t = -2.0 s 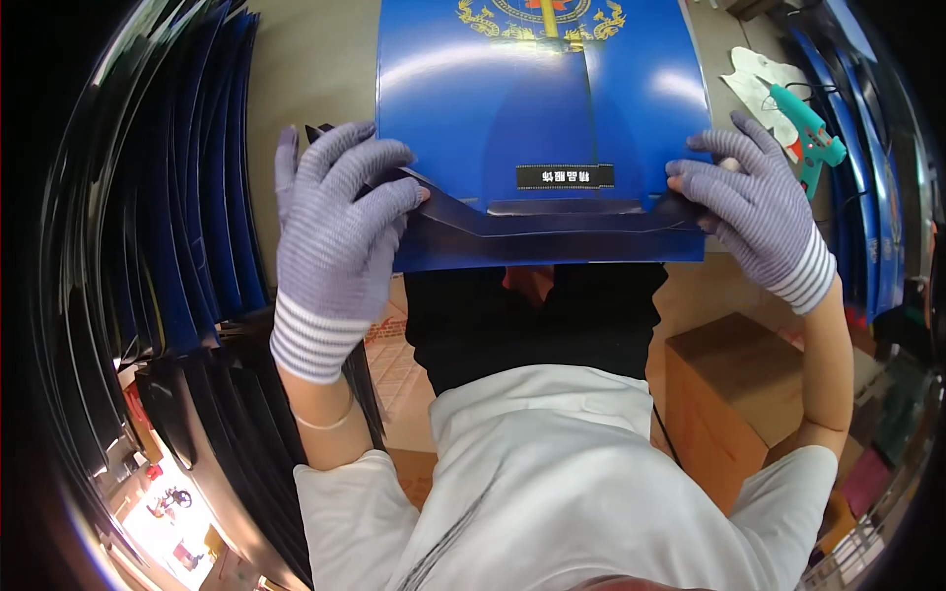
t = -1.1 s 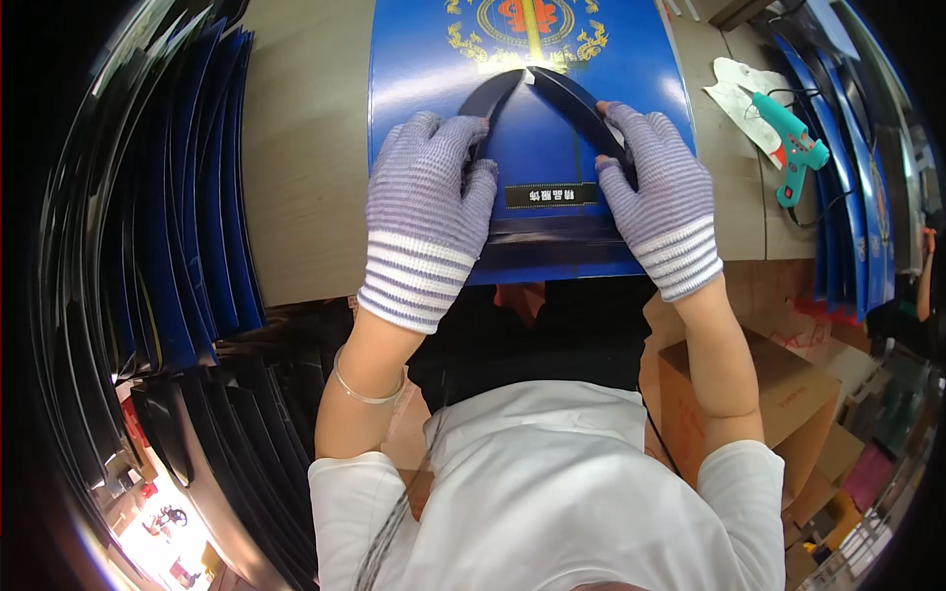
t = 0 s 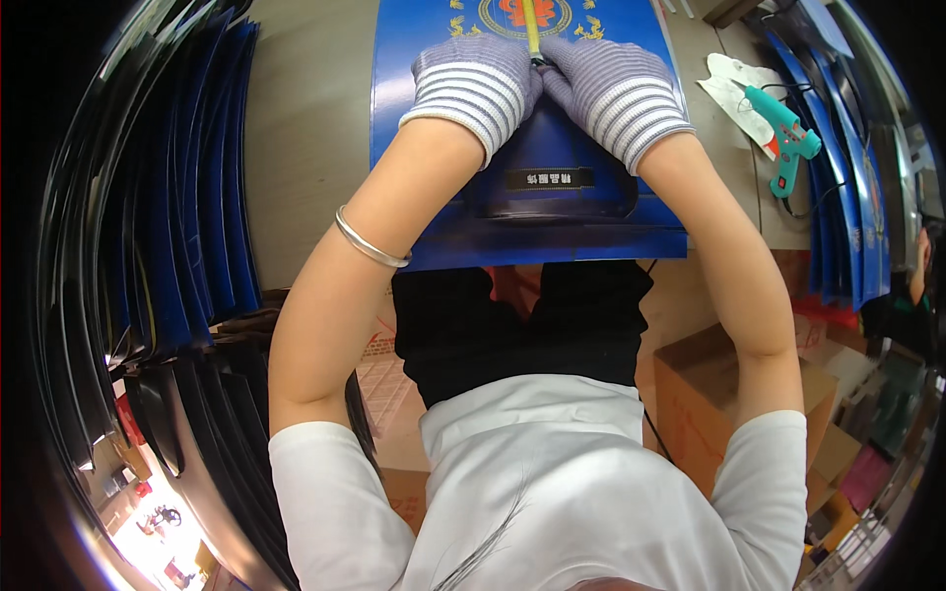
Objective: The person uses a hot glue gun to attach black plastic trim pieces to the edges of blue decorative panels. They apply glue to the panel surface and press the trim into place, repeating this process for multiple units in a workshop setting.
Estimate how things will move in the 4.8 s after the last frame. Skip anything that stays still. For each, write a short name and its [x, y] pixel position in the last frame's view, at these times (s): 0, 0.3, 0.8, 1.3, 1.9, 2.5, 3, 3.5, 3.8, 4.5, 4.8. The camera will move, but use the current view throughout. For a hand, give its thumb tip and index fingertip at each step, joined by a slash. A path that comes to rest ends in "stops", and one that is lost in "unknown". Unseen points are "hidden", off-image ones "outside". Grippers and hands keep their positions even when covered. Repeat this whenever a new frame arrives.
teal hot glue gun: [786, 127] [786, 127] [786, 127] [811, 107] [602, 45] [646, 52] [619, 76] [644, 108] [542, 187] [554, 177] [566, 184]
translucent glue stick: hidden hidden hidden hidden hidden [787, 95] [778, 136] [808, 150] [701, 123] [734, 147] [748, 155]
dark curved trim strip: [553, 213] [553, 215] [556, 242] [522, 251] [522, 251] [522, 251] [522, 251] [522, 251] [522, 251] [508, 242] [524, 246]
left hand: [527, 74]/[502, 75] [534, 79]/[511, 78] [458, 142]/[447, 108] [393, 176]/[354, 122] [638, 122]/[635, 102] [654, 137]/[664, 125] [643, 171]/[631, 128] [472, 273]/[480, 278] [366, 225]/[332, 187] [417, 158]/[385, 121] [431, 157]/[405, 117]
right hand: [542, 71]/[552, 56] [551, 72]/[566, 67] [676, 95]/[683, 90] [789, 113]/[791, 106] outside [751, 84]/[756, 55] [766, 133]/[761, 78] [624, 161]/[617, 125] [547, 242]/[565, 196] [555, 227]/[582, 177] [568, 238]/[587, 186]

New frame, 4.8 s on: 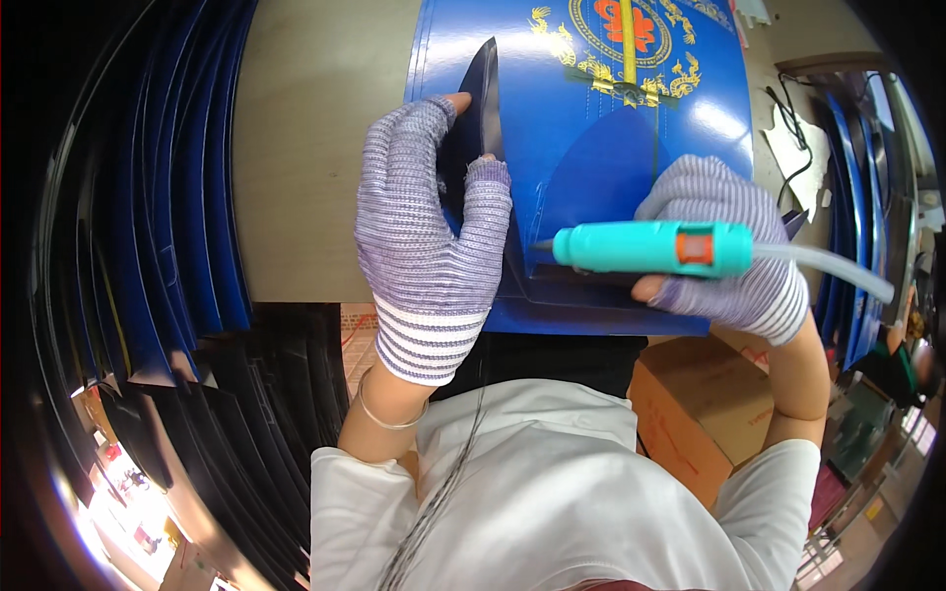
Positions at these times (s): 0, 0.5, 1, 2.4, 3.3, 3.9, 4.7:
teal hot glue gun: [655, 248] [654, 263] [641, 294] [685, 223] [672, 246] [660, 241] [711, 196]
translucent glue stick: [825, 262] [816, 299] [796, 345] [812, 307] [800, 321] [786, 317] [824, 281]
dark curved trim strip: [594, 307] [591, 309] [587, 327] [608, 329] stops
left hand: [484, 167]/[458, 108] [494, 180]/[475, 120] [482, 200]/[481, 133] [599, 391]/[601, 373] [506, 223]/[509, 136] [517, 222]/[529, 139] [537, 225]/[542, 141]
right hand: [629, 293]/[656, 235] [620, 298]/[653, 242] [608, 328]/[646, 277] [637, 254]/[687, 238] [627, 271]/[689, 254] [636, 271]/[681, 241] [674, 217]/[719, 212]

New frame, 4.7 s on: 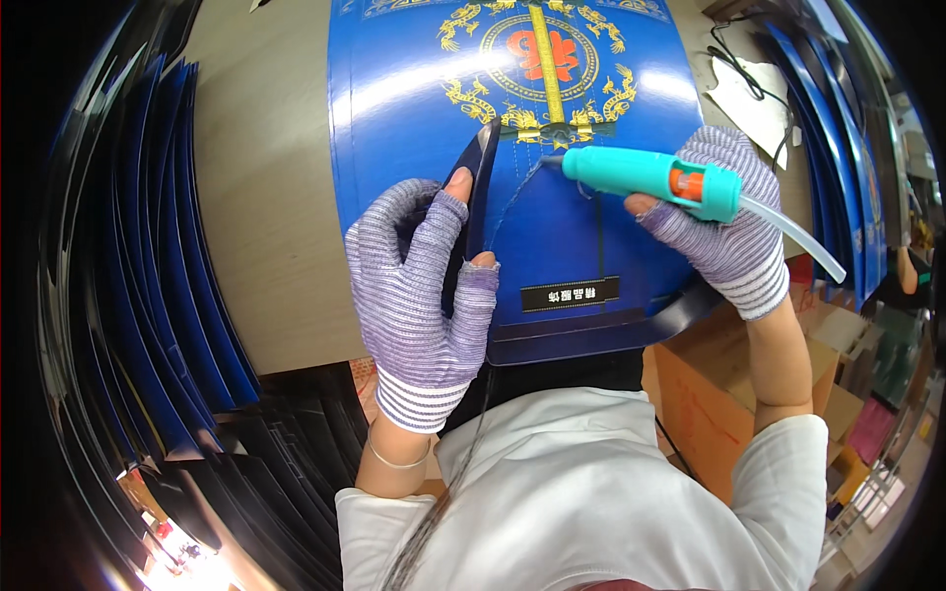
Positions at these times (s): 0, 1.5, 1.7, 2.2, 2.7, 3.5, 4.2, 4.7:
teal hot glue gun: [653, 179] [674, 157] [672, 161] [664, 161] [660, 158] [712, 211] [733, 272] [733, 276]
translucent glue stick: [797, 233] [801, 216] [799, 219] [798, 213] [795, 209] [825, 265] [835, 313] [837, 308]
left hand: [483, 257]/[460, 180] [495, 250]/[509, 188] [498, 247]/[515, 187] [496, 239]/[511, 186] [498, 238]/[512, 188] [495, 236]/[509, 186] [490, 230]/[503, 183] [488, 229]/[502, 182]
right hand: [617, 212]/[667, 192] [643, 190]/[676, 168] [641, 192]/[672, 172] [635, 194]/[665, 164] [638, 193]/[674, 166] [673, 238]/[721, 219] [698, 295]/[741, 267] [705, 305]/[743, 256]

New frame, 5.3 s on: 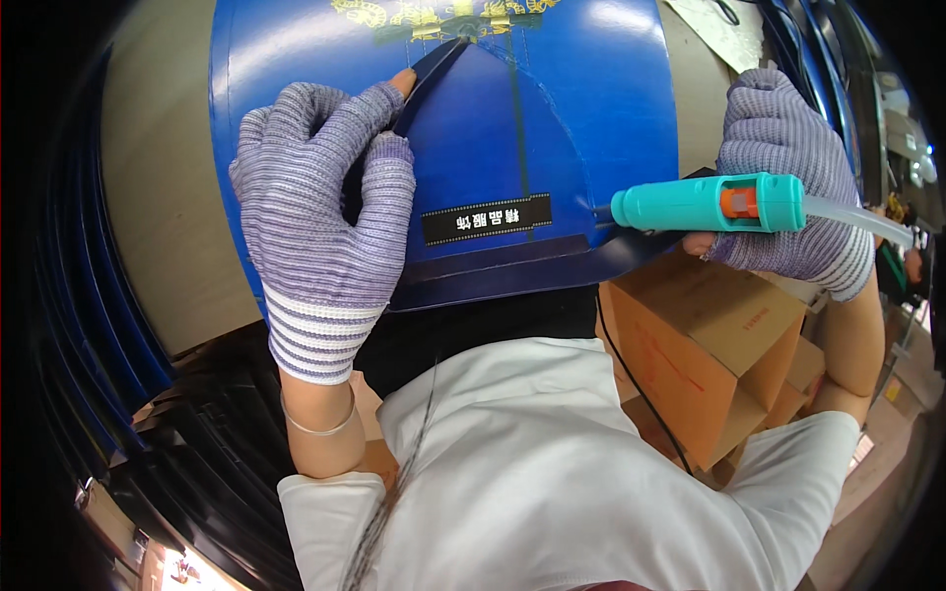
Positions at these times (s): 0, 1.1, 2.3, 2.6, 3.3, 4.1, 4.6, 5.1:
teal hot glue gun: [709, 204] [629, 35] [762, 50] [771, 51] stops
translucent glue stick: [862, 219] [812, 65] [819, 100] [837, 107] stops
left hand: [382, 144]/[396, 87] [388, 157]/[403, 93] [357, 144]/[386, 81] [363, 144]/[385, 82] [380, 148]/[399, 84] [393, 142]/[409, 80] [408, 144]/[420, 86] [411, 154]/[415, 97]
right hand: [682, 236]/[698, 172] [608, 86]/[647, 36] [766, 87]/[789, 77] [696, 231]/[684, 196] [589, 146]/[571, 76] [544, 86]/[532, 51] [537, 81]/[529, 59] [544, 95]/[535, 70]

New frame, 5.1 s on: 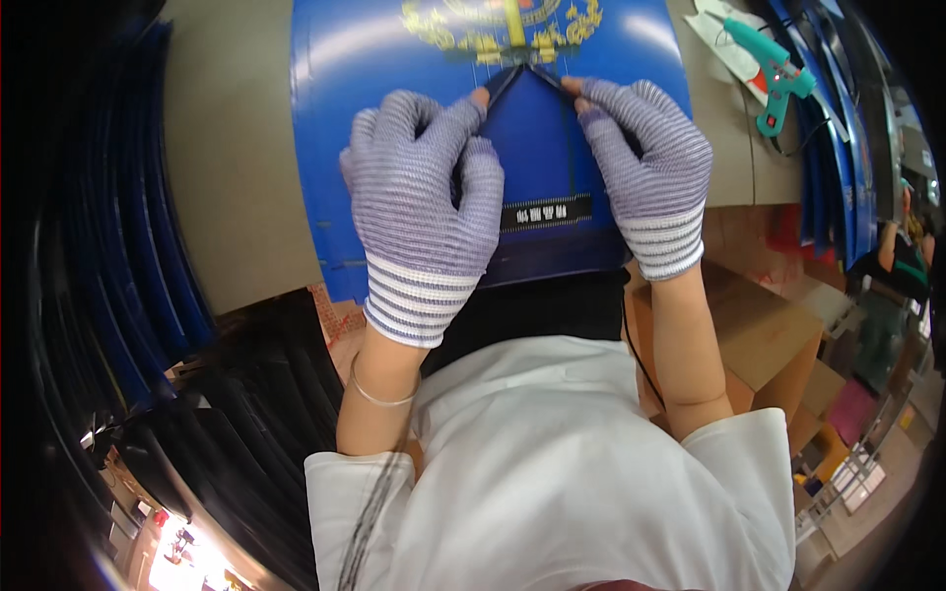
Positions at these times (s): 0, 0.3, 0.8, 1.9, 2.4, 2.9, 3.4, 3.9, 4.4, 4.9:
teal hot glue gun: [774, 66] [774, 66] [774, 66] [774, 66] [774, 66] [774, 66] [774, 66] [774, 66] [774, 66] [840, 124]
translucent glue stick: [832, 114] [832, 114] [832, 114] [832, 114] [832, 114] [832, 114] [832, 114] [832, 114] [832, 114] [879, 216]
dark curved trim strip: [548, 256] [550, 258] [551, 263] [550, 249] [674, 355] [818, 32] outside hidden hidden hidden
blue panel with gold emblem: [510, 74] [510, 74] [510, 74] [521, 47] [701, 46] [890, 174] [838, 121] [870, 123] [861, 127] [861, 127]
dark curved trim strip, tan underside: hidden hidden hidden hidden hidden hidden hidden outside hidden [528, 109]
left hand: [474, 147]/[479, 100] [476, 122]/[491, 81] [476, 140]/[504, 86] [369, 174]/[342, 136] [384, 132]/[373, 53] unknown
right hand: [583, 106]/[576, 86] [569, 101]/[565, 79] [562, 105]/[553, 77] [695, 130]/[708, 123] [831, 280]/[865, 234] [922, 314]/[919, 293] [872, 246]/[867, 247] [825, 204]/[821, 185] [787, 145]/[806, 121] [801, 119]/[798, 109]

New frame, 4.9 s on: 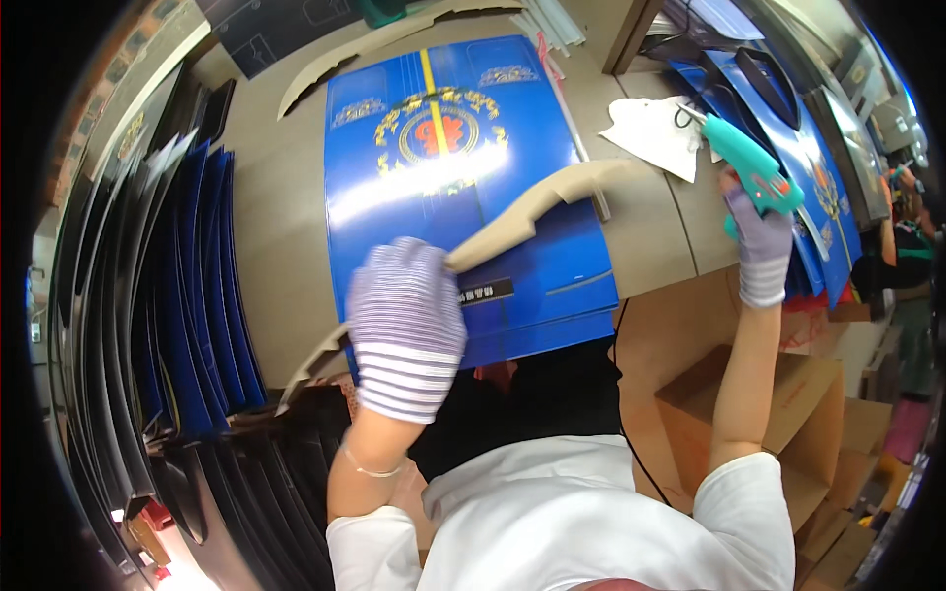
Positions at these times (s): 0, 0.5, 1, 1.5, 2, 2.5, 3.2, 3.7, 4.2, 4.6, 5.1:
teal hot glue gun: [752, 168] [556, 322] [524, 330] [549, 324] [567, 313] [567, 308] [718, 223] [692, 139] [686, 155] stops
translucent glue stick: [811, 232] [639, 366] [597, 382] [616, 383] [637, 369] [641, 355] [769, 276] [741, 161] [735, 169] stops
dark curved trim strip, tan underside: [466, 256] [454, 276] [457, 274] [461, 271] [463, 269] [467, 269] [459, 260] [471, 278] [476, 261] [493, 323] [483, 334]
left hand: [439, 275]/[436, 263] [417, 319]/[427, 282] [402, 318]/[418, 285] [400, 322]/[421, 288] [403, 322]/[421, 288] [399, 324]/[421, 289] [377, 324]/[384, 301] [387, 307]/[393, 289] [413, 310]/[403, 268] [420, 346]/[437, 329] [419, 358]/[431, 338]
right hand: [721, 184]/[723, 175] [534, 346]/[558, 325] [513, 341]/[535, 321] [530, 336]/[559, 320] [544, 329]/[578, 314] [539, 331]/[573, 308] [698, 233]/[725, 224] [671, 147]/[681, 148] [572, 231]/[556, 208] [589, 311]/[570, 299] [568, 326]/[554, 323]

